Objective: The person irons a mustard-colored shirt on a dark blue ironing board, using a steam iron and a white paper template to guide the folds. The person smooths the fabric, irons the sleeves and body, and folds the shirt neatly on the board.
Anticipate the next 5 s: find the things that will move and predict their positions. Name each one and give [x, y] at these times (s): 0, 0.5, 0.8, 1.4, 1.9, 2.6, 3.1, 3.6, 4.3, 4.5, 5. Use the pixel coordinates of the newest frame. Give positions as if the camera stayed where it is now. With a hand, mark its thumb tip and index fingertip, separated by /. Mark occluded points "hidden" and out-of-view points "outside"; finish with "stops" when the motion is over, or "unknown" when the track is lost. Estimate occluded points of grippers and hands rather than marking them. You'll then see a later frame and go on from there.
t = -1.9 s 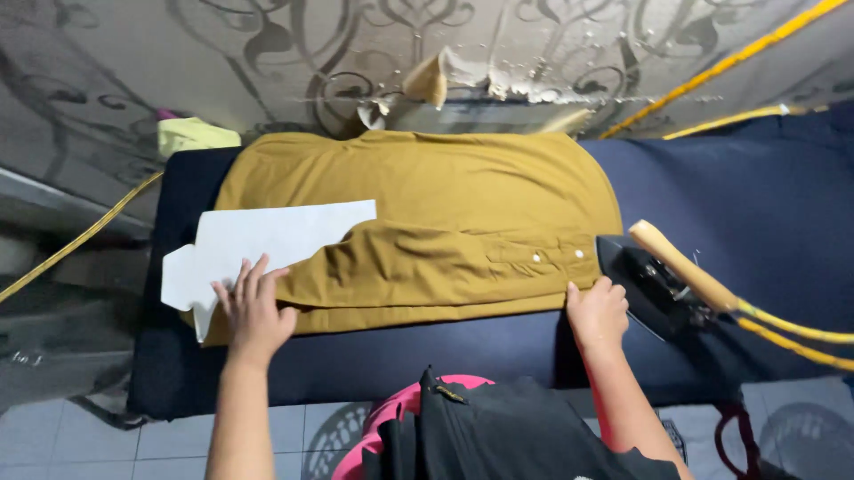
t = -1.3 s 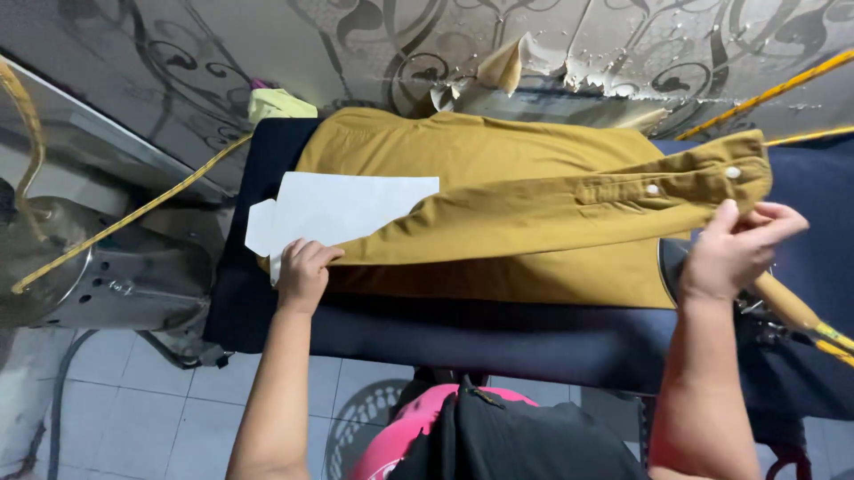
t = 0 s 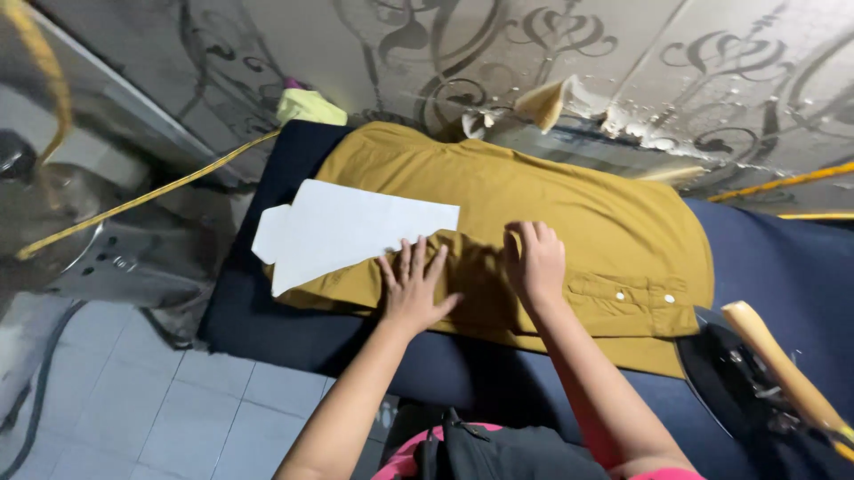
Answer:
mustard-colored shirt: [500, 247] [499, 249] [520, 257] [519, 258] [519, 256] [523, 260] [523, 260] [523, 260] [523, 260] [516, 263] [527, 290]
steam iron with wooden handle: [761, 387] [761, 387] [762, 374] [819, 382] [819, 382] [800, 362] [593, 302] [711, 280] [807, 341] stops
left hand: [458, 300]/[446, 248] [463, 235]/[454, 234] [525, 301]/[530, 278] [545, 343]/[554, 292] [542, 333]/[558, 316] [475, 273]/[467, 234] [467, 265]/[462, 231] [455, 269]/[453, 241] [386, 323]/[418, 294] [388, 300]/[406, 282] [365, 361]/[407, 331]
right hand: [508, 239]/[510, 229] [688, 294]/[693, 292] [755, 341]/[826, 357] [683, 323]/[706, 330] [702, 311]/[713, 320] [805, 333]/[836, 354] [607, 299]/[615, 288] [728, 255]/[749, 262] [682, 382]/[671, 338] [673, 354]/[660, 330] [708, 439]/[672, 396]

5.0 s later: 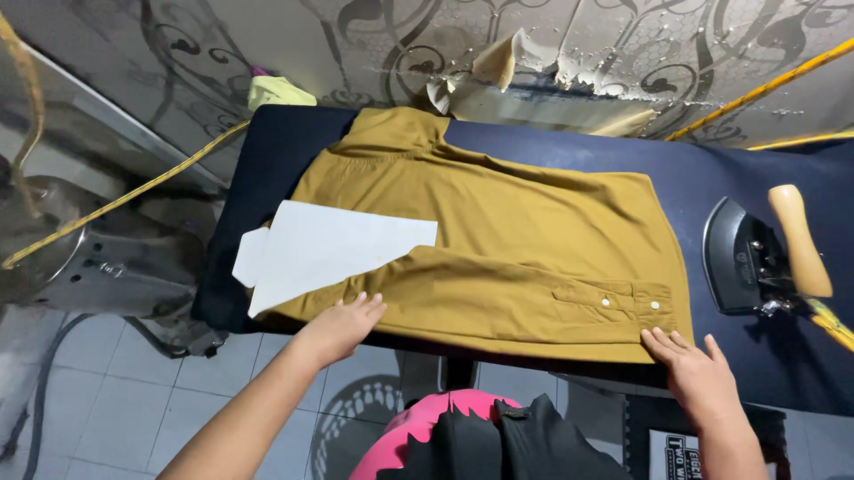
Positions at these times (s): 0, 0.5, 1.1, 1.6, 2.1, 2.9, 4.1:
mustard-colored shirt: [487, 247] [471, 253] [479, 241] [513, 245] [500, 243] [486, 239] [464, 240]
steam iron with wooden handle: [758, 256] [758, 256] [758, 256] [735, 236] [648, 203] [564, 191] [478, 162]
left hand: [343, 339]/[382, 306] [457, 157]/[460, 147] [453, 150]/[451, 145] [573, 173]/[571, 168] [552, 172]/[547, 165] [481, 144]/[465, 149] [330, 135]/[323, 141]
right hand: [681, 372]/[644, 336] [645, 176]/[653, 190] [703, 180]/[732, 170] [752, 238]/[773, 220] [660, 195]/[672, 187] [576, 187]/[587, 176] [471, 148]/[484, 141]

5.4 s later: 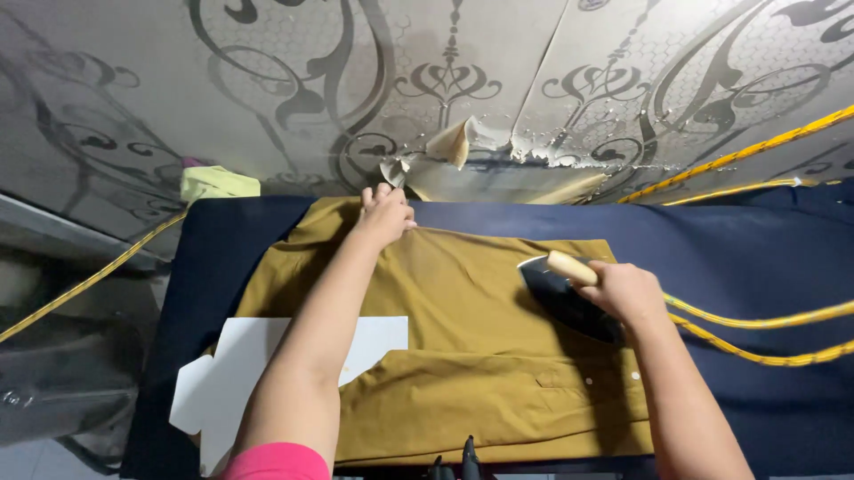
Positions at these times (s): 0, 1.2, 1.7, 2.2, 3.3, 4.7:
mustard-colored shirt: [447, 340] [459, 322] [458, 330] [447, 393] [376, 394] outside
steam iron with wooden handle: [574, 293] [719, 276] [698, 292] stops
left hand: [415, 225]/[409, 226] [331, 193]/[302, 196] [290, 179]/[285, 178] [267, 375]/[259, 360] [273, 460]/[242, 406] [338, 470]/[361, 412]
right hand: [581, 293]/[592, 282] [724, 255]/[769, 259] [609, 258]/[611, 245] [645, 372]/[644, 362] [343, 249]/[376, 241] outside

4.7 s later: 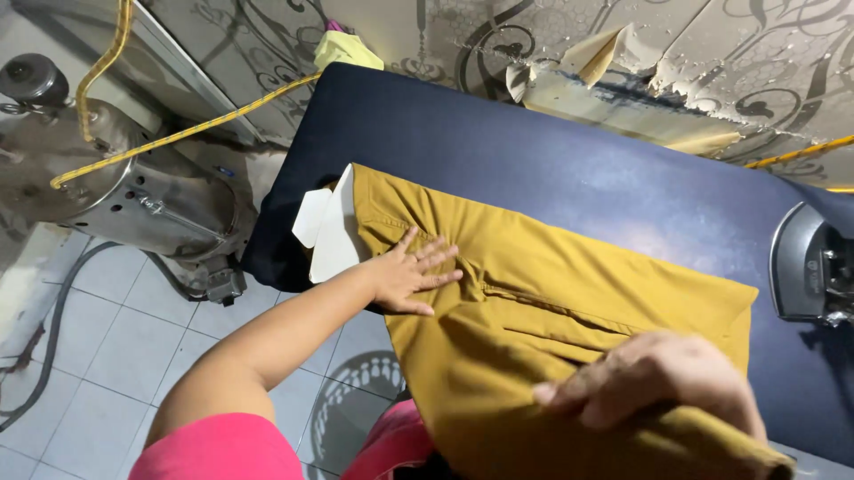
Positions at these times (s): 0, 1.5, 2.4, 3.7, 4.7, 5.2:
mustard-colored shirt: [547, 313] [558, 281] [547, 268] [600, 287] [416, 246] [412, 235]
left hand: [434, 312]/[461, 273] [425, 183]/[401, 186] [447, 205]/[439, 183] [551, 237]/[541, 207] [353, 213]/[325, 186] [402, 224]/[395, 189]
right hand: [704, 428]/[595, 409] [740, 333]/[769, 339] [506, 300]/[513, 298] [821, 333]/[800, 297] [517, 260]/[530, 248] [515, 244]/[508, 252]

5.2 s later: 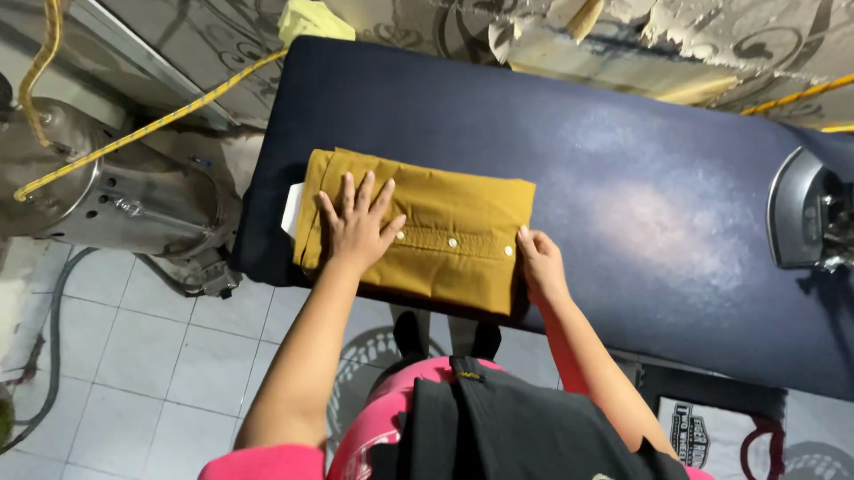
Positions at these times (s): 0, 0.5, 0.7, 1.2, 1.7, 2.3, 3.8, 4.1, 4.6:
mustard-colored shirt: [416, 233] [507, 243] [601, 235] [729, 222] [688, 245] [659, 238] [696, 224] stops
steam iron with wooden handle: [814, 211] [814, 211] [814, 211] [814, 211] [814, 211] [814, 211] [721, 256] [672, 241] [708, 270]
white paper folding template: [292, 211] [384, 230] [441, 219] [476, 209] stops
left hand: [405, 222]/[395, 186] [372, 207]/[375, 209] [359, 196]/[363, 195] [648, 214]/[658, 215] [626, 146]/[634, 160] [609, 135]/[600, 129] [700, 151]/[694, 147] [706, 142]/[700, 138] [747, 134]/[736, 132]
right hand: [522, 234]/[514, 242] [595, 230]/[606, 224] [697, 236]/[709, 227] [846, 243]/[842, 208] [669, 344]/[663, 322] [738, 158]/[737, 166] [797, 238]/[805, 249] [733, 222]/[747, 235] [771, 260]/[785, 270]

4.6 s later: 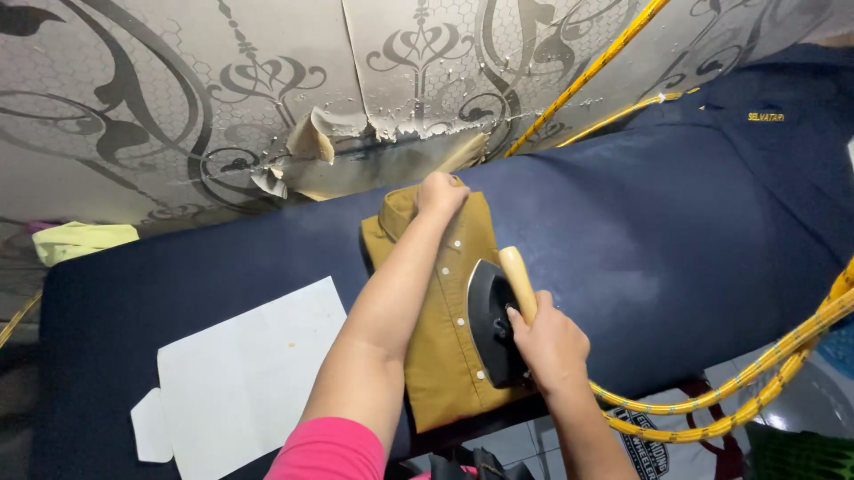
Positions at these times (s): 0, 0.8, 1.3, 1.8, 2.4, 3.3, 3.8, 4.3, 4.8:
mustard-colored shirt: [447, 307] [447, 307] [447, 307] [447, 307] [447, 307] [447, 307] [447, 307] [444, 303] [413, 316]
steam iron with wooden handle: [504, 317] [512, 251] [568, 251] [463, 302] [407, 306] [465, 293] [440, 377] [497, 269] [517, 230]
left hand: [464, 191]/[460, 190] [415, 194]/[414, 178] [398, 212]/[390, 205] [383, 200]/[376, 196] [350, 212]/[351, 217] [422, 418]/[416, 411] [376, 419]/[354, 409] [430, 413]/[426, 418] [373, 409]/[369, 414]
right hand: [508, 313]/[531, 310] [525, 239]/[547, 234] [559, 252]/[584, 255] [455, 297]/[478, 296] [391, 301]/[421, 299] [459, 297]/[484, 298] [444, 383]/[469, 374] [497, 262]/[523, 262] [509, 246]/[545, 220]

